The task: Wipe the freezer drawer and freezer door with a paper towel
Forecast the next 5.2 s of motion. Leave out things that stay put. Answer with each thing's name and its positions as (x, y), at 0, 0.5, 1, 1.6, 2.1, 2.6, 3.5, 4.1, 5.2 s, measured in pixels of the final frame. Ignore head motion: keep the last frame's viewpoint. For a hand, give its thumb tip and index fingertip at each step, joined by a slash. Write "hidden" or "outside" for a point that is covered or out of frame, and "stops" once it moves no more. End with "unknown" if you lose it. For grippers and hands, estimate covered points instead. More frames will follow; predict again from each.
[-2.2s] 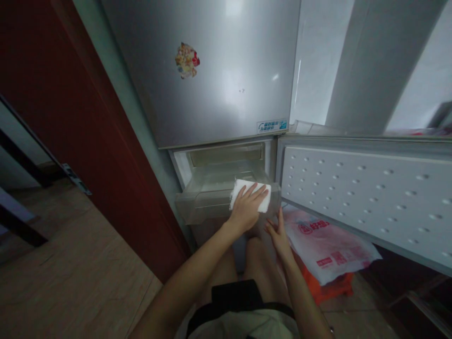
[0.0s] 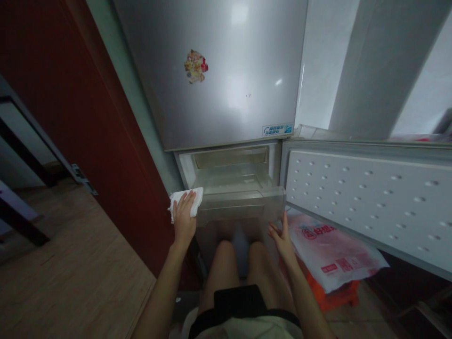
folded white paper towel: (186, 202) (259, 199) (261, 198) (183, 212) (253, 207) (262, 206) (202, 215) (195, 216) (288, 212)
left hand: (190, 215)/(196, 194) (265, 207)/(275, 191) (267, 208)/(280, 193) (191, 220)/(185, 204) (256, 216)/(265, 201) (268, 216)/(276, 201) (202, 225)/(205, 205) (198, 227)/(196, 206) (284, 219)/(292, 203)

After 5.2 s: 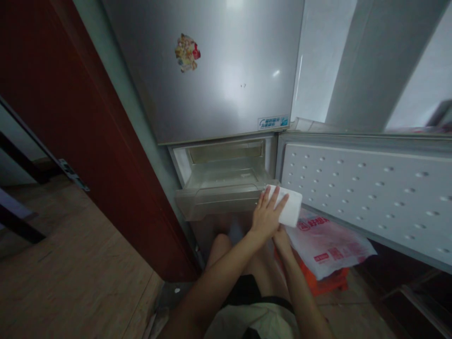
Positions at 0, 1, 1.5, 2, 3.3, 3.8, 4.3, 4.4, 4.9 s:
folded white paper towel: (282, 204) (205, 208) (283, 206) (267, 213) (283, 208) (284, 211) (277, 211) (267, 211) (195, 211)
left hand: (278, 211)/(287, 196) (206, 218)/(206, 197) (280, 212)/(287, 197) (261, 217)/(271, 205) (276, 211)/(283, 197) (278, 213)/(285, 199) (269, 214)/(277, 200) (258, 213)/(266, 199) (191, 220)/(189, 199)
right hand: (269, 219)/(271, 207) (266, 220)/(280, 206) (268, 219)/(270, 207) (267, 221)/(277, 204) unknown

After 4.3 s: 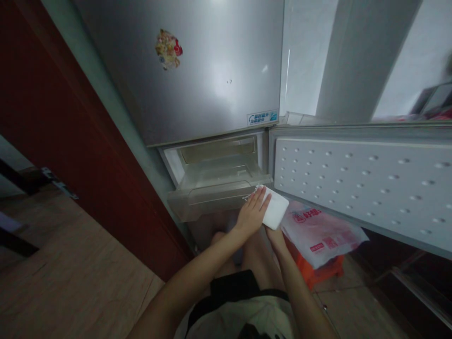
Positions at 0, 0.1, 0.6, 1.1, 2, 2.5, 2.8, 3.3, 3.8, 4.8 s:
folded white paper towel: (270, 206) (261, 207) (189, 211) (182, 212) (238, 209) (272, 203) (275, 202) (215, 214) (180, 219) (250, 209)
left hand: (263, 209)/(270, 195) (252, 210)/(259, 195) (186, 221)/(182, 201) (184, 219)/(172, 202) (226, 212)/(236, 196) (271, 204)/(275, 191) (272, 203)/(278, 189) (206, 216)/(216, 202) (170, 218)/(181, 207) (245, 209)/(255, 198)
right hand: (262, 215)/(264, 200) (261, 216)/(268, 199) (261, 216)/(275, 201) stops

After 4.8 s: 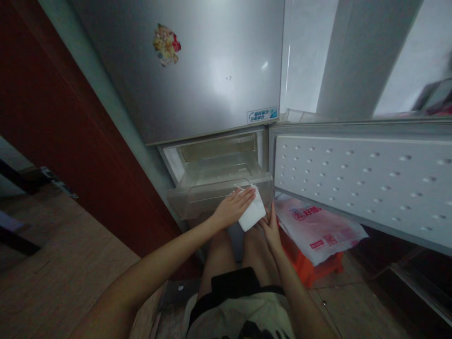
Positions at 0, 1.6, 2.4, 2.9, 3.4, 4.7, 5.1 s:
folded white paper towel: (250, 207) (271, 201) (183, 215) (250, 208) (269, 202) (266, 202) (270, 203)
left hand: (245, 207)/(255, 196) (265, 202)/(272, 188) (173, 218)/(176, 203) (240, 209)/(248, 195) (261, 203)/(268, 188) (254, 204)/(261, 188) (260, 204)/(267, 189)

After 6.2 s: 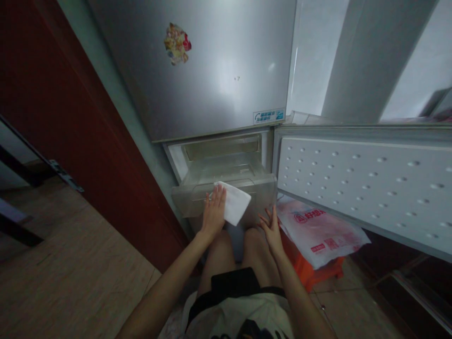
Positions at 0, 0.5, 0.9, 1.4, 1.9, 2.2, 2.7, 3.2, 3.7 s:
folded white paper towel: (232, 202) (279, 208) (241, 215) (221, 234) (218, 244) (220, 251) (186, 212) (195, 216) (191, 212)
left hand: (219, 206)/(224, 189) (270, 208)/(277, 195) (241, 222)/(244, 216) (223, 241)/(224, 235) (214, 246)/(223, 240) (215, 253)/(223, 250) (156, 202)/(162, 198) (187, 186)/(194, 185) (185, 183)/(194, 184)

